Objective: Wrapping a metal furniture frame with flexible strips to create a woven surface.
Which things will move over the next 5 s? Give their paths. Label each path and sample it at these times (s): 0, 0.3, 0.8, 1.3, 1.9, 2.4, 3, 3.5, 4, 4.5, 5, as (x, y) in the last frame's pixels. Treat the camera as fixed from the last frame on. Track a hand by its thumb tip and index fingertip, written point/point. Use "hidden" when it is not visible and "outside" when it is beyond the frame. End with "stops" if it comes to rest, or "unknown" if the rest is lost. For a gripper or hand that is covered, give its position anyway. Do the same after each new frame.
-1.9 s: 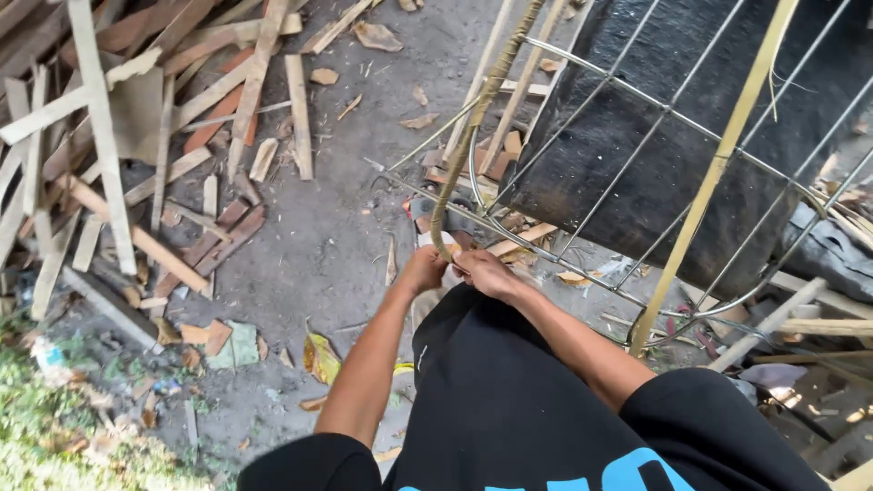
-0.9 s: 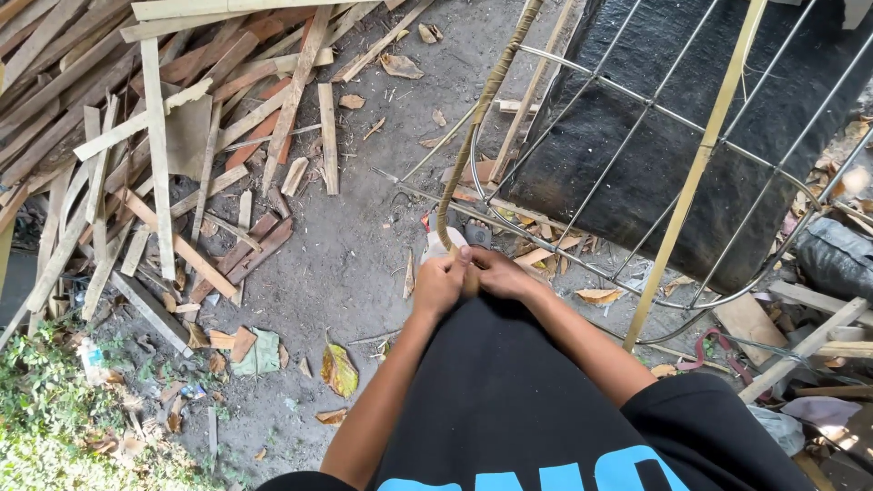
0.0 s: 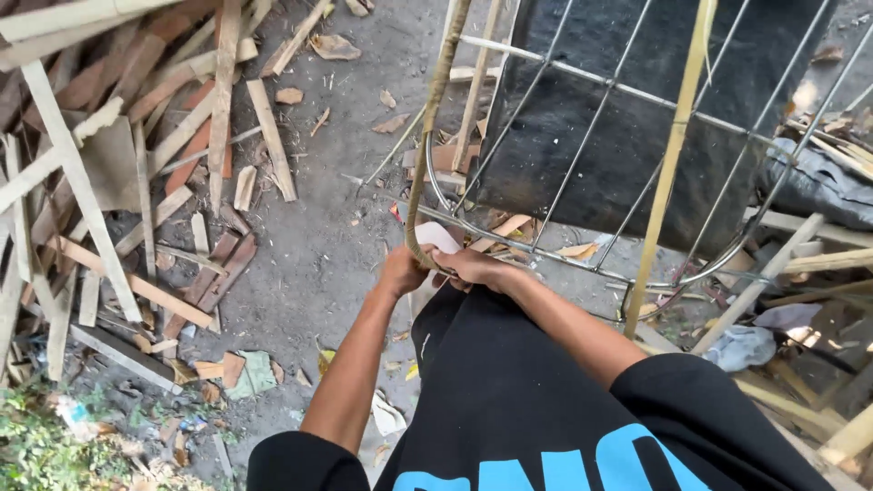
tan flexible strip: (431, 259) (441, 243) (444, 251) (428, 273) (432, 290) (440, 252) (441, 277) (438, 278) (437, 288) (441, 271) (448, 270)
left hand: (432, 260)/(433, 262) (422, 250)/(413, 252) (450, 259)/(437, 254) (430, 272)/(421, 272) (431, 314)/(440, 329) (434, 261)/(431, 259) (431, 256)/(438, 276) (435, 281)/(445, 299) (434, 300)/(440, 313) (445, 266)/(445, 263) (451, 263)/(455, 287)
right hand: (432, 251)/(444, 277) (431, 255)/(448, 275) (442, 268)/(448, 278) (436, 261)/(442, 277) (439, 261)/(445, 282) (433, 253)/(441, 276) (449, 283)/(435, 266) (443, 263)/(445, 276) (442, 264)/(451, 286) (424, 247)/(451, 280) (457, 279)/(450, 285)

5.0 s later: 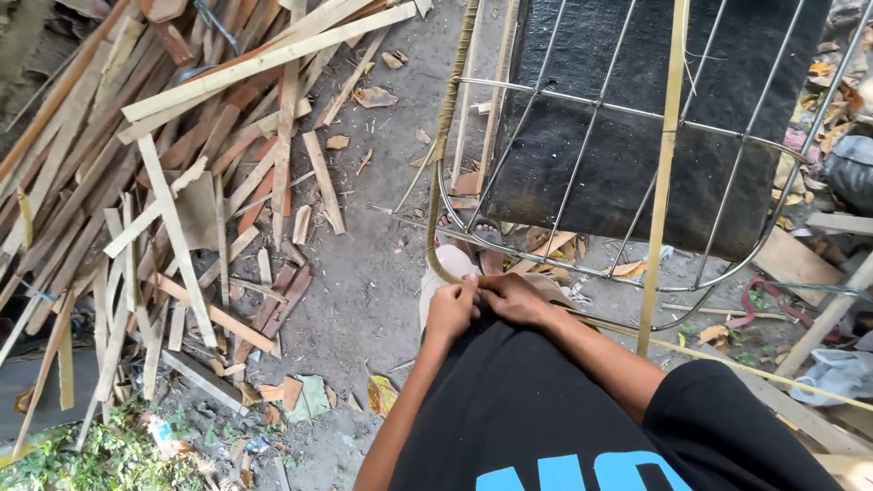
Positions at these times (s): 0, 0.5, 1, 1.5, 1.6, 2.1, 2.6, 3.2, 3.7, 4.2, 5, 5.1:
tan flexible strip: hidden hidden hidden hidden hidden hidden outside outside (565, 153) (585, 154) (407, 338) (447, 372)
wavy yellow-tan strip: hidden hidden hidden hidden hidden hidden hidden outside (659, 47) (639, 84) (577, 125) (577, 125)
left hand: (474, 276)/(479, 299) (471, 287)/(477, 304) (473, 288)/(460, 304) (462, 299)/(446, 304) (458, 296)/(441, 299) (543, 85)/(543, 84) outside (693, 53)/(702, 69) (531, 200)/(546, 197) (543, 190)/(561, 181) (432, 358)/(437, 354) (445, 370)/(456, 369)
right hand: (478, 290)/(472, 296) (490, 295)/(465, 279) (467, 289)/(466, 298) (466, 292)/(471, 293) (466, 292)/(475, 291) (469, 291)/(473, 290) (469, 288)/(474, 288) (468, 288)/(475, 287) (469, 283)/(473, 284) (471, 285)/(476, 281) stops

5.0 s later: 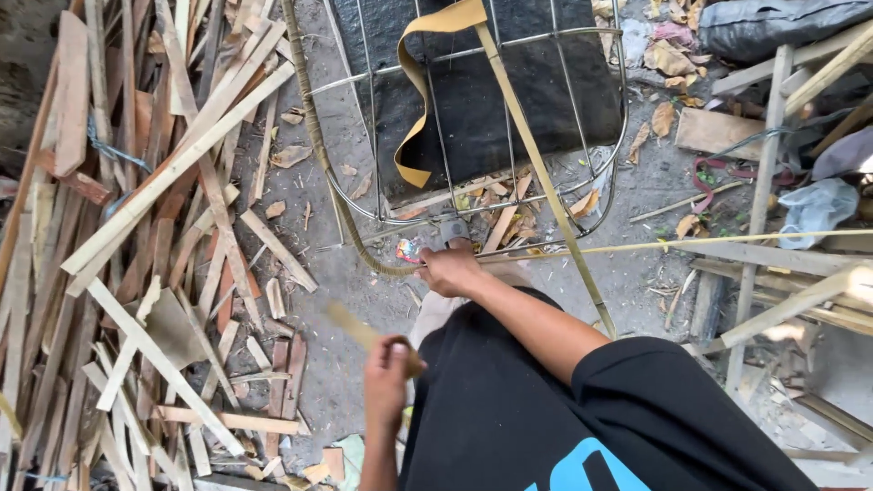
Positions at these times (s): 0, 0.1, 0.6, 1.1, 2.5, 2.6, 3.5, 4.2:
tan flexible strip: (371, 338) (429, 356) (421, 287) (430, 296) (422, 263) (422, 260) (419, 248) (422, 312)
left hand: (401, 345)/(406, 341) (426, 354)/(437, 350) (431, 292)/(417, 280) (423, 282)/(432, 279) (418, 254)/(419, 265) (419, 249)/(421, 257) (419, 263)/(418, 255) (431, 359)/(435, 347)
right hand: (415, 271)/(427, 261) (415, 273)/(427, 265) (420, 272)/(425, 265) (423, 269)/(416, 263) (426, 266)/(426, 265) (430, 266)/(432, 263) (429, 264)/(423, 267) (435, 268)/(414, 266)

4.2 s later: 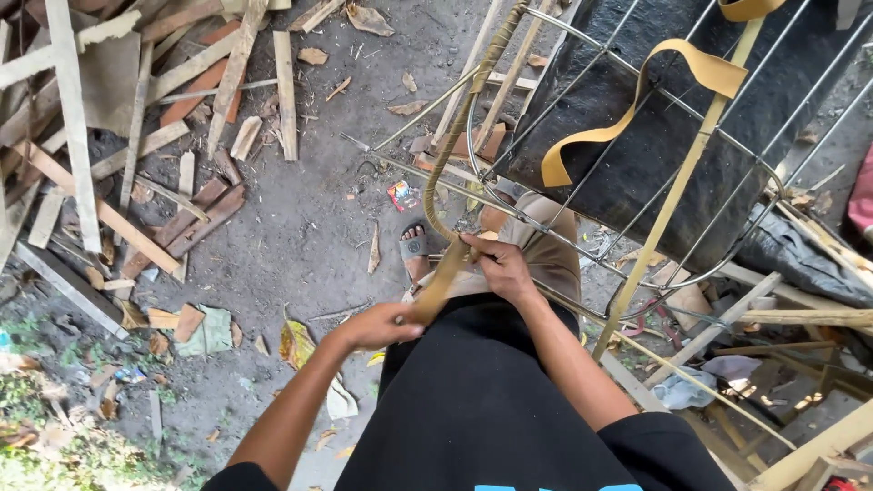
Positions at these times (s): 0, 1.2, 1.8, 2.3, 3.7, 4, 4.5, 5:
tan flexible strip: (439, 284) (453, 262) (465, 231) (503, 238) (481, 234) (506, 271) (459, 291) (459, 285)
left hand: (422, 331)/(425, 320) (450, 265)/(448, 301) (466, 244)/(462, 238) (441, 246)/(449, 269) (468, 228)/(456, 225) (463, 244)/(478, 283) (452, 285)/(466, 311) (453, 291)/(448, 314)
right hand: (478, 254)/(462, 239) (473, 250)/(459, 235) (456, 221)/(468, 249) (475, 258)/(476, 252) (462, 229)/(469, 252) (470, 291)/(467, 284) (474, 245)/(479, 273) (473, 231)/(475, 275)

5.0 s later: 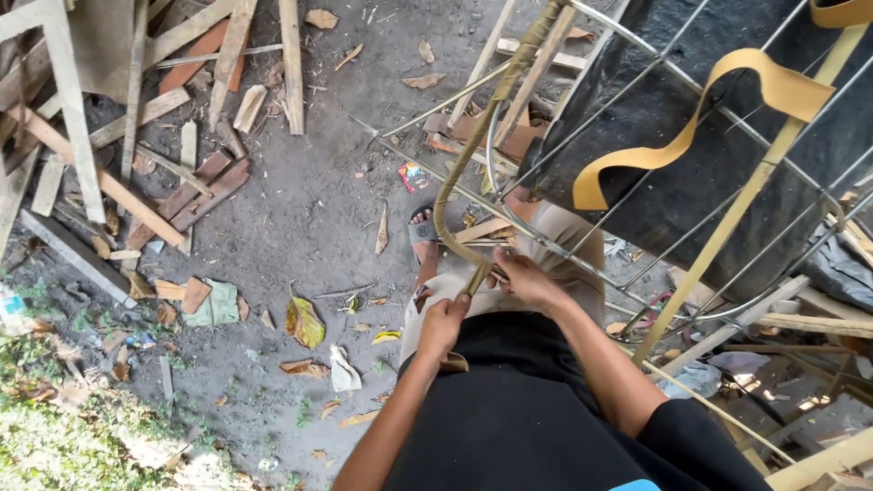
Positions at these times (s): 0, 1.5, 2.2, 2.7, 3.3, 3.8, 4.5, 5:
tan flexible strip: (472, 289) (482, 284) (513, 246) (506, 278) (493, 305) (509, 252) (512, 256) (500, 296)
left hand: (465, 296)/(458, 318) (472, 296)/(479, 332) (471, 263)/(467, 266) (507, 267)/(504, 302) (484, 331)/(490, 381) (516, 264)/(510, 270) (525, 256)/(520, 250) (491, 311)/(489, 350)
right hand: (492, 241)/(491, 288) (502, 263)/(506, 289) (499, 254)/(500, 279) (507, 286)/(504, 275) (506, 283)/(505, 280) (507, 260)/(507, 297) (516, 279)/(517, 284) (522, 275)/(509, 256)

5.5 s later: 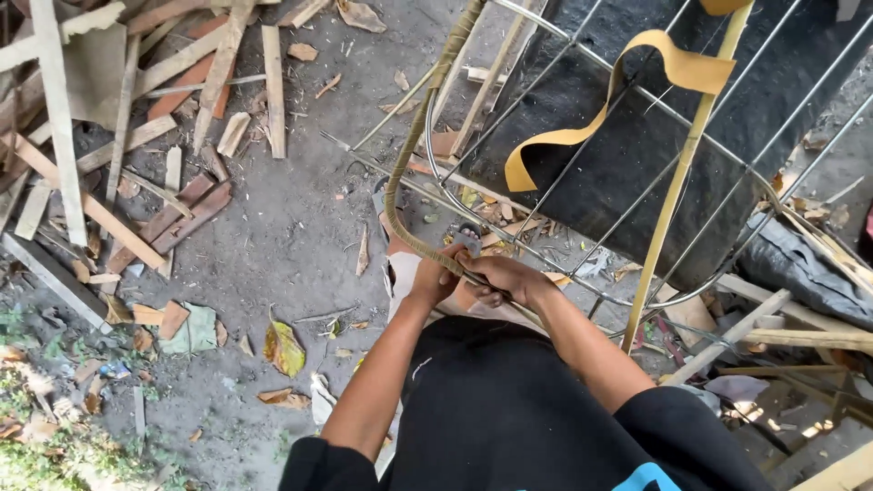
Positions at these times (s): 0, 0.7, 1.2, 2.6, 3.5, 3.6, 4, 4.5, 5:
tan flexible strip: (456, 269) (474, 251) (473, 253) (474, 242) (466, 264) (462, 267) (462, 289) (460, 271) (453, 268)
left hand: (466, 261)/(467, 254) (476, 285)/(485, 304) (446, 289)/(439, 282) (440, 271)/(431, 261) (477, 271)/(466, 257) (476, 261)/(475, 279) (473, 297)/(469, 334) (463, 269)/(463, 290) (461, 265)/(459, 259)
right hand: (456, 249)/(466, 281) (447, 254)/(450, 265) (463, 262)/(479, 290) (465, 259)/(471, 280) (474, 284)/(474, 286) (477, 291)/(472, 286) (474, 285)/(463, 265) (477, 251)/(475, 284) (471, 271)/(482, 274)

